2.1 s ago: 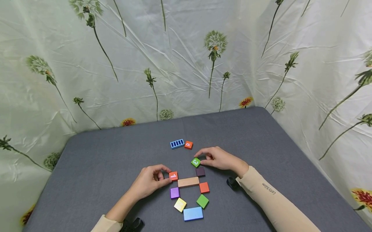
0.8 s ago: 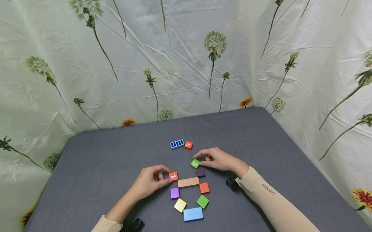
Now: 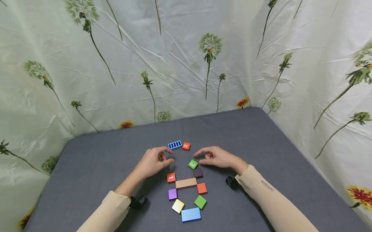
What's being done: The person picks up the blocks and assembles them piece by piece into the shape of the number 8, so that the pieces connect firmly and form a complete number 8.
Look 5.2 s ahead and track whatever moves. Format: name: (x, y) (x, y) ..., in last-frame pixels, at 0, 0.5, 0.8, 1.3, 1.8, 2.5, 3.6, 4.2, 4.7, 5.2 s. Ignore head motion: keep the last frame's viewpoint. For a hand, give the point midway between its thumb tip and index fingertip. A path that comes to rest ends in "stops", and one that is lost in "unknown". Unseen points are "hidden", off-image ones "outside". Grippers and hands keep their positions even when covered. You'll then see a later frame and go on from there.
red square block with white R: (186, 146) (186, 146) (187, 146) (186, 147) (184, 150) (175, 162) (174, 166) stops
left hand: (171, 159) (181, 150) (184, 148) (184, 147) (180, 151) (171, 163) (171, 166) stops

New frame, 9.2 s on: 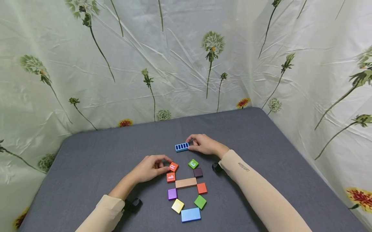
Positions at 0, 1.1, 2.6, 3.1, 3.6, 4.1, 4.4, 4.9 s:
blue rectangular block with white ladder pattern: (182, 147) (181, 154) (182, 158) stops
right hand: (185, 146) (184, 153) stops

